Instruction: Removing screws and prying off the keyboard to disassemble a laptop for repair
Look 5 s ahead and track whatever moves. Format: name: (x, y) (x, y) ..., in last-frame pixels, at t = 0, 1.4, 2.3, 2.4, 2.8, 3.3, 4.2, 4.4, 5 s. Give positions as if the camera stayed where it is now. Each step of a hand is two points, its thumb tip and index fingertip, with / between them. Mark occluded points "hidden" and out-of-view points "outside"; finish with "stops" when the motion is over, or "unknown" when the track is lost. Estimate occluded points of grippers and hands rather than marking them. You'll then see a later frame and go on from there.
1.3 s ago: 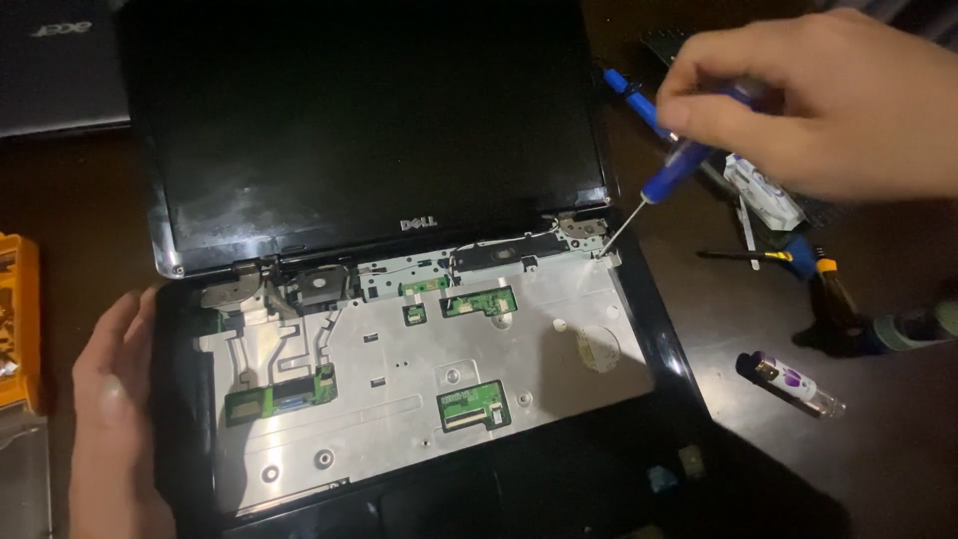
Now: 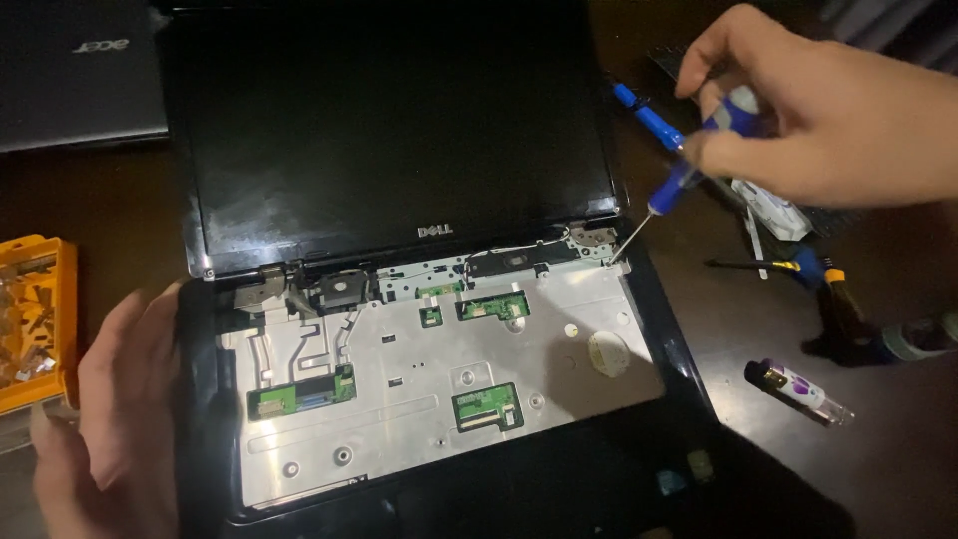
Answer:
blue and gray screwdriver: (686, 174) (680, 177) (680, 182) (680, 188) (682, 181) (686, 192) (744, 292) (754, 302) (679, 148)
left hand: (57, 409)/(150, 296) (183, 362)/(160, 303) (208, 361)/(169, 298) (213, 366)/(165, 299) (214, 366)/(166, 303) (202, 369)/(185, 311) (576, 333)/(566, 306) (613, 288)/(603, 249) (609, 279)/(591, 210)
right hand: (700, 153)/(693, 87) (692, 110)/(708, 138) (679, 136)/(687, 127) (699, 164)/(699, 130) (691, 172)/(694, 135) (662, 139)/(705, 170) (755, 290)/(778, 283) (754, 312)/(791, 283) (701, 102)/(717, 66)

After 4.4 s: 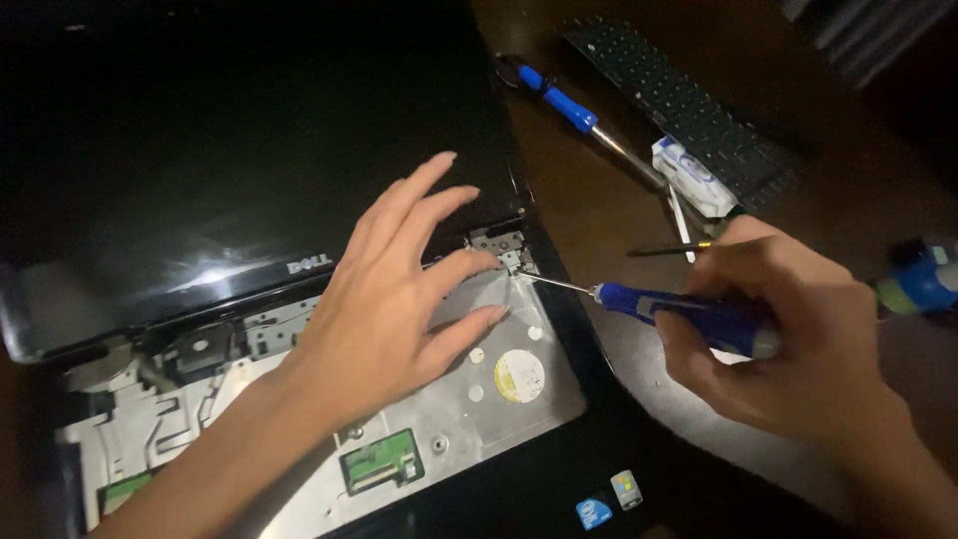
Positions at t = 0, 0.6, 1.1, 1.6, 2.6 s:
blue and gray screwdriver: (659, 307) (531, 149) (586, 151) (575, 158) (662, 127)
left hand: (503, 310)/(488, 266) (504, 297)/(479, 220) (502, 295)/(476, 216) (497, 298)/(473, 218) (535, 319)/(519, 260)
right hand: (661, 317)/(692, 283) (542, 93)/(554, 47) (628, 60)/(614, 95) (652, 70)/(576, 88) (797, 7)/(705, 16)

